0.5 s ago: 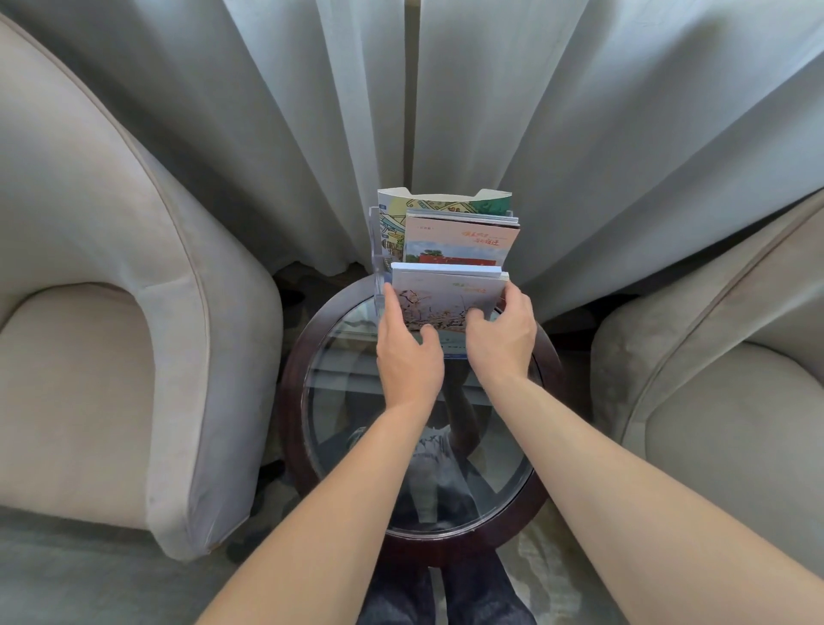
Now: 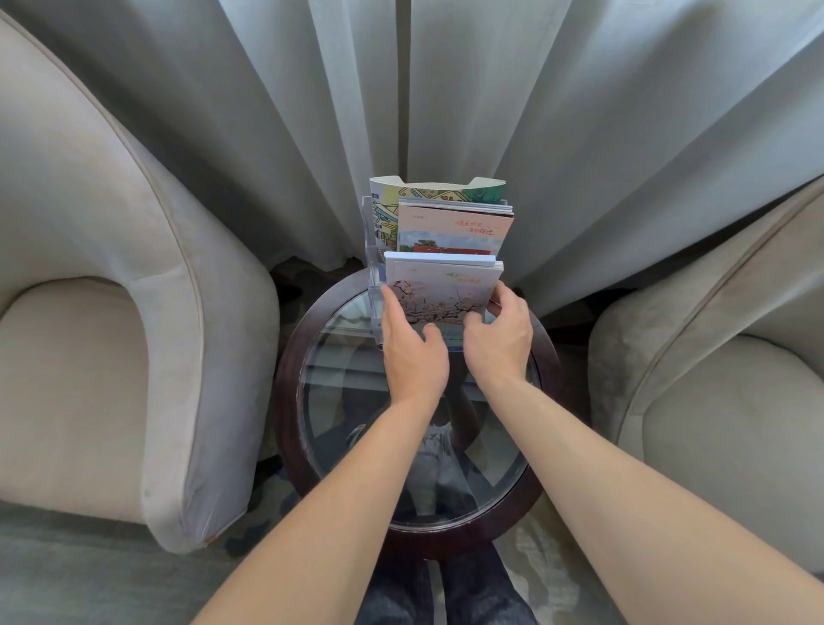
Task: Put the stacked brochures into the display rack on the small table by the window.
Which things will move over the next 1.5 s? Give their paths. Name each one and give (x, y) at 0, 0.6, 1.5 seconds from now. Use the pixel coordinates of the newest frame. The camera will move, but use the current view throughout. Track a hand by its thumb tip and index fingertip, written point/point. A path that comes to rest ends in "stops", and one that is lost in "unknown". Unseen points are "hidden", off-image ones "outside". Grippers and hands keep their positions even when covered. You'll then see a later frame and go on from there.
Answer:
left hand: (424, 322)/(380, 284) (431, 324)/(377, 291) (413, 261)/(398, 224)
right hand: (475, 313)/(490, 279) (476, 311)/(498, 272) (469, 244)/(493, 221)

